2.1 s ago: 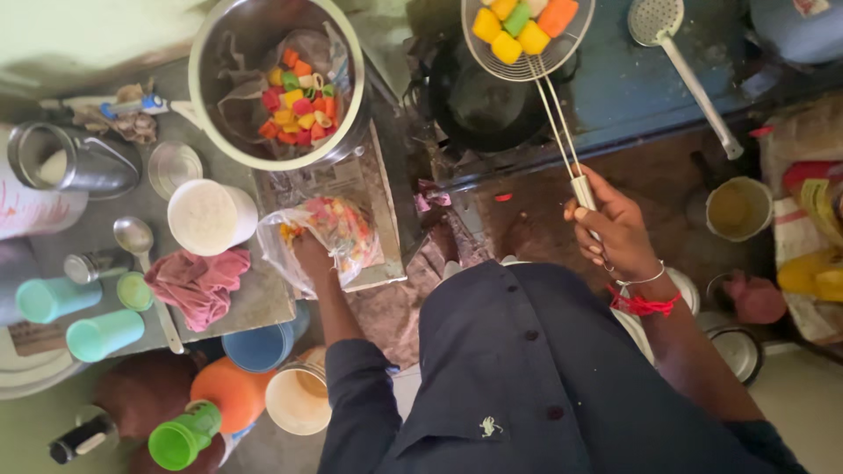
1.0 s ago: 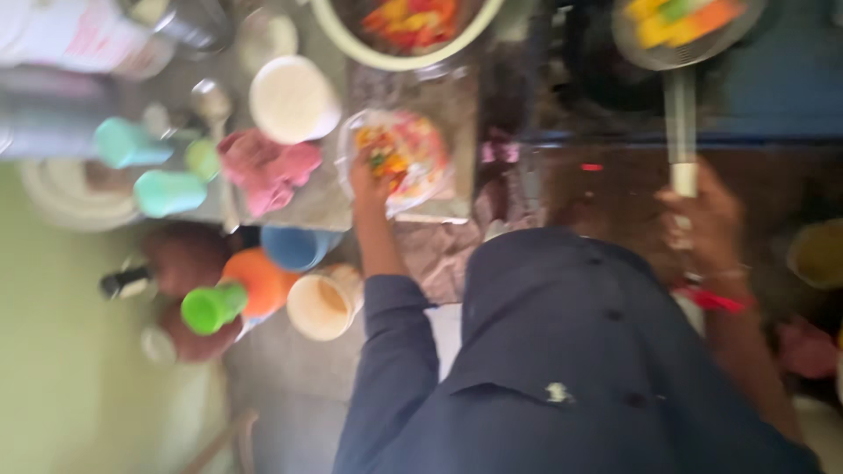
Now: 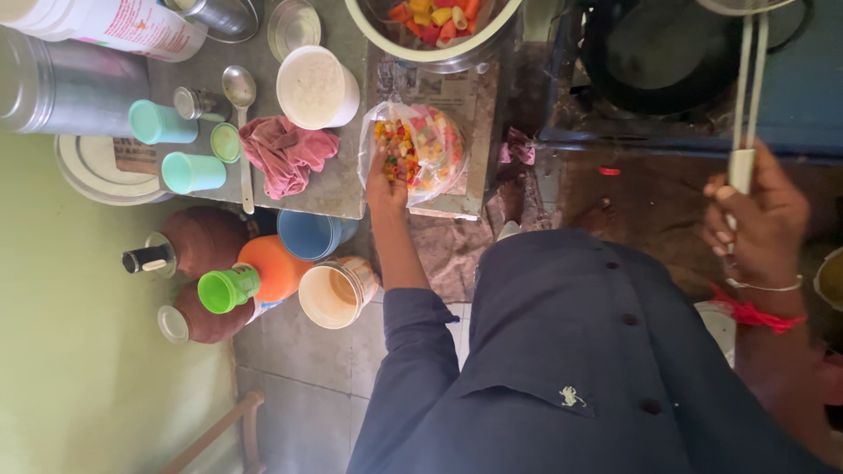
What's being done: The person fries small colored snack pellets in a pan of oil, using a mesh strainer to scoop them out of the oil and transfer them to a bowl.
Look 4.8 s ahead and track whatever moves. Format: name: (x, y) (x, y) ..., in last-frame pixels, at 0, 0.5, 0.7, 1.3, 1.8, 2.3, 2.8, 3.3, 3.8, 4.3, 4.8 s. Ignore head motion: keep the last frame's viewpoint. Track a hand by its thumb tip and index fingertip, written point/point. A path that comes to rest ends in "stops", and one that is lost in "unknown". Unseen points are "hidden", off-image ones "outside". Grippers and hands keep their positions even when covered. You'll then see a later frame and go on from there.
wire mesh strainer with white handle: (751, 11) (729, 22) (763, 23) (798, 14) outside (739, 39) (687, 61) (694, 55) (690, 44) (668, 50) outside
batch of yellow, white, green and orange snack pellets: hidden hidden hidden outside outside (754, 10) (696, 38) (704, 26) (694, 23) (670, 26) outside
batch of yellow, white, green and orange snack pellets: (399, 165) (373, 170) (419, 182) (629, 86) (675, 68) hidden hidden hidden hidden hidden (660, 44)
left hand: (382, 149)/(383, 139) (355, 156)/(360, 148) (408, 163)/(416, 163) (637, 88)/(620, 95) (661, 102)/(668, 95) (536, 214)/(538, 209) (552, 220)/(550, 219) (539, 223)/(535, 222) (533, 226)/(529, 227) (532, 223)/(526, 226) (525, 219)/(524, 220)
right hand: (720, 190)/(736, 140) (718, 203)/(732, 151) (738, 210)/(757, 157) (759, 198)/(774, 152) (785, 200)/(804, 153) (711, 203)/(723, 165) (677, 197)/(688, 160) (678, 203)/(690, 167) (676, 201)/(687, 161) (666, 199)/(675, 160) (614, 107)/(629, 41)

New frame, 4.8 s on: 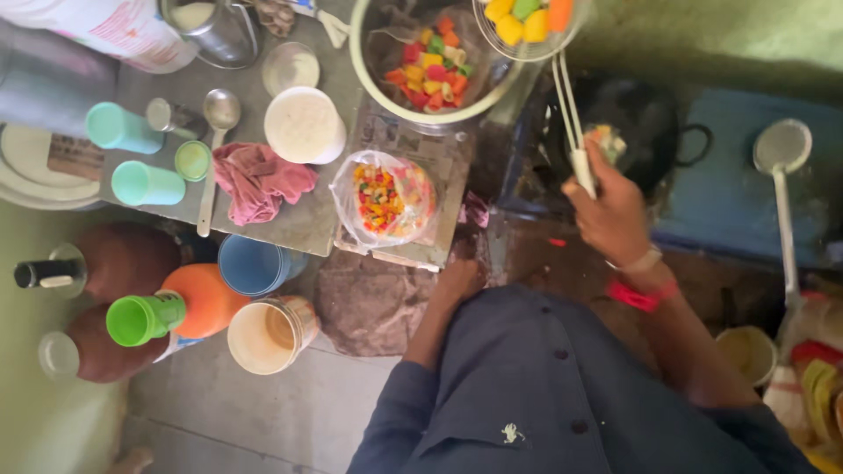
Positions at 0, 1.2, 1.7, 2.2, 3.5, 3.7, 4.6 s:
wire mesh strainer with white handle: (537, 32) (645, 156) (605, 153) (623, 157) (641, 145) (650, 134) (654, 135)
batch of yellow, white, green and orange snack pellets: (527, 17) (463, 47) stops
batch of yellow, white, green and orange snack pellets: (603, 142) (603, 142) (594, 134) (616, 136) (639, 120) (654, 103) (650, 114)
left hand: (482, 274)/(481, 275) (478, 285)/(479, 281) (475, 289)/(474, 287) (476, 286)/(472, 286) (382, 204)/(372, 196) (384, 201)/(377, 190) (358, 186)/(369, 184)
right hand: (570, 188)/(584, 138) (619, 260)/(639, 233) (586, 246)/(595, 223) (601, 268)/(609, 239) (622, 278)/(633, 244) stops

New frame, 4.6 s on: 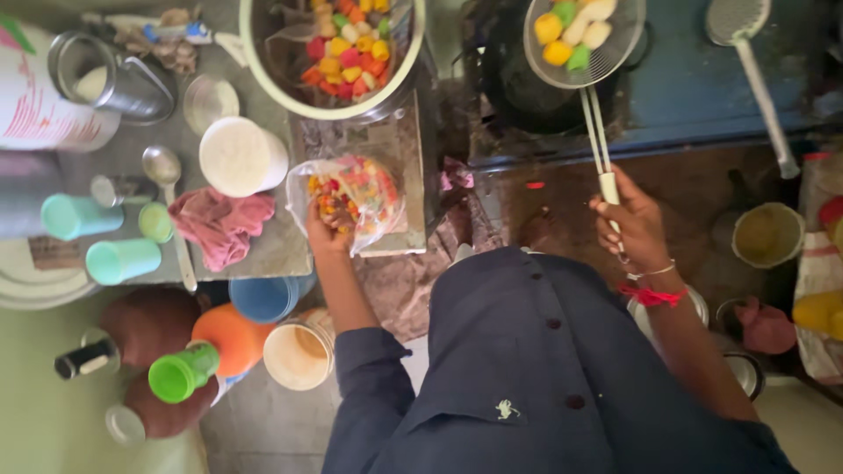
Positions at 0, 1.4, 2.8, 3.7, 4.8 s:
wire mesh strainer with white handle: (585, 53) (569, 68) (626, 43) (580, 68) (575, 69)
batch of yellow, white, green and orange snack pellets: (573, 32) (555, 51) (610, 19) (570, 46) (565, 45)
batch of yellow and white snack pellets: (335, 215) (355, 223) (548, 77) stops
left hand: (316, 196)/(326, 191) (340, 205)/(350, 205) (473, 244)/(471, 240) (485, 244)/(482, 230) (485, 254)/(473, 248)
right hand: (598, 208)/(601, 167) (585, 206)/(587, 170) (617, 214)/(625, 171) (592, 212)/(596, 173) (585, 213)/(589, 174)

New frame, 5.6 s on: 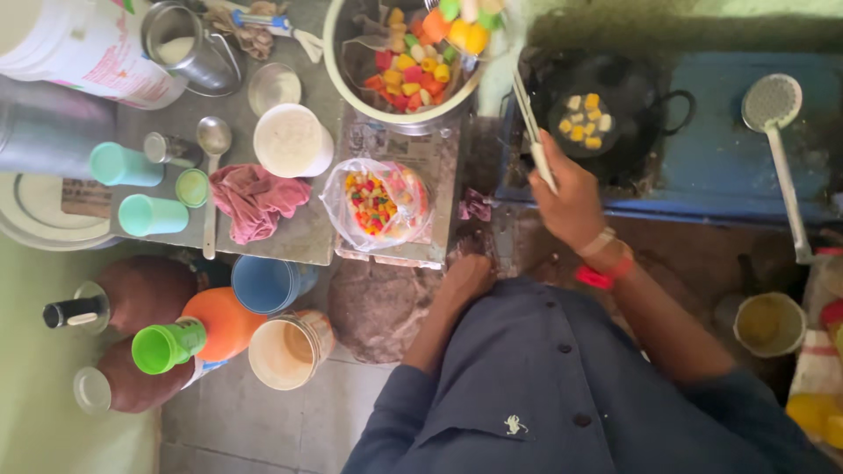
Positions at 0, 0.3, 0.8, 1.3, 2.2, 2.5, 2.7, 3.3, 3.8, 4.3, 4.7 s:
wire mesh strainer with white handle: (485, 34) (474, 42) (668, 110) (590, 140) (624, 129) (640, 104) (671, 99) (719, 90) (700, 145) stops
red stove knob: (555, 230) (555, 230) (555, 230) (555, 230) (555, 230) (555, 230) (555, 230) (555, 230) (587, 213) (605, 219) (614, 220)
batch of yellow, white, green and orange snack pellets: (464, 22) (437, 49) stops
batch of yellow and white snack pellets: (585, 120) (585, 120) (585, 120) (581, 123) (626, 117) (644, 92) (668, 88) (663, 50) (652, 91) stops
left hand: (493, 270)/(490, 270) (485, 273)/(480, 272) (493, 283)/(486, 279) (487, 285)/(485, 280) (545, 252)/(545, 256) (611, 223)/(610, 233) (622, 217)/(621, 226) (648, 174)/(660, 188) (661, 204)/(661, 218) stops
right hand: (535, 175)/(543, 128) (528, 132)/(533, 84) (654, 225)/(675, 194) (578, 241)/(589, 215) (593, 250)/(607, 220) (602, 240)/(628, 209) (621, 231)/(669, 200) (651, 251)/(674, 240) (637, 233)/(660, 227) (642, 234)/(664, 229) (644, 234)/(662, 228)

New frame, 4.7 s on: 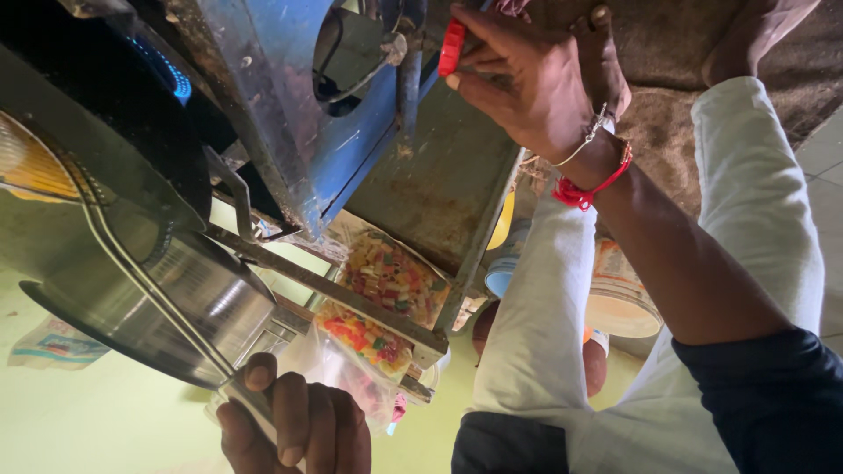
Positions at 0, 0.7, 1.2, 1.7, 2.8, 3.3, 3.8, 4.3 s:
wire mesh strainer with white handle: (45, 169) outside (251, 336) (182, 409) (188, 362) (185, 373) (191, 385) (171, 402)
red stove knob: (450, 49) (409, 342) stops
batch of yellow and white snack pellets: (29, 163) outside (217, 351) outside (144, 407) (126, 424) (160, 428) hidden
batch of pink, green, white and yellow snack pellets: hidden hidden hidden hidden hidden hidden (368, 427) (363, 443)
left hand: (221, 411)/(264, 384) (275, 452)/(299, 412) (407, 427)/(422, 405) outside/(351, 455) (395, 348)/(385, 346) (370, 359)/(379, 357) (365, 372)/(367, 366) (368, 390)/(364, 384)
right hand: (457, 81)/(458, 6) (510, 240)/(509, 178) (425, 448)/(424, 420) outside/(386, 468) (411, 450)/(420, 415) (413, 467)/(421, 427) (394, 468)/(404, 430) outside/(393, 439)

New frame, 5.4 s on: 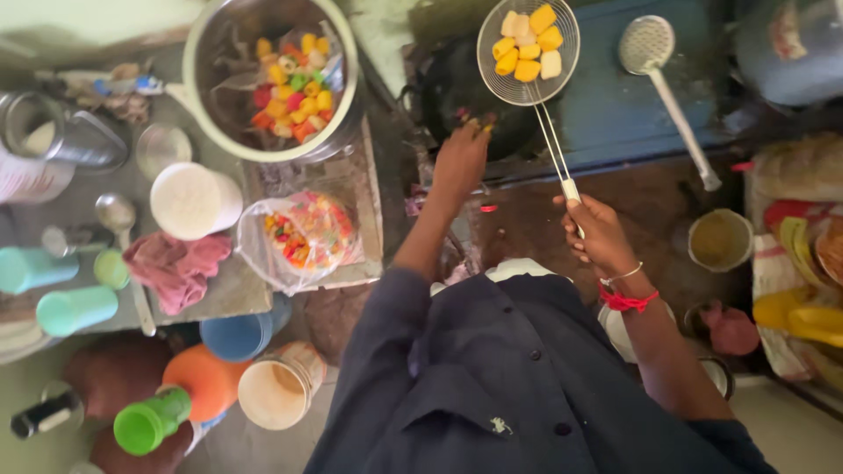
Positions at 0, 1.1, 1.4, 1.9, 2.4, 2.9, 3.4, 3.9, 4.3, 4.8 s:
wire mesh strainer with white handle: (531, 71) (467, 102) (479, 79) (490, 82) (446, 66) (291, 47) (512, 41) (488, 98) (475, 94) (494, 87)
batch of yellow and white snack pellets: (527, 43) (465, 69) (477, 50) (487, 52) (446, 35) (289, 56) stops
batch of pink, green, white and yellow snack pellets: (476, 122) hidden hidden hidden (472, 92) (472, 92) (472, 92) (464, 97) (459, 85) (487, 81)
left hand: (481, 150)/(482, 145) (423, 289)/(419, 289) (417, 296)/(417, 295) (412, 297)/(413, 296) (401, 300)/(402, 297) (390, 331)/(396, 337) (403, 314)/(407, 318) (398, 313)/(404, 315) (411, 329)/(409, 335) (358, 282)/(357, 275)
right hand: (571, 203)/(555, 203) (510, 207)/(499, 208) (520, 209)/(507, 209) (530, 211)/(519, 210) (514, 199)/(505, 193) (369, 114)/(371, 90) (543, 152)/(550, 143) (512, 195)/(512, 181) (507, 195)/(503, 189) (518, 198)/(514, 181)

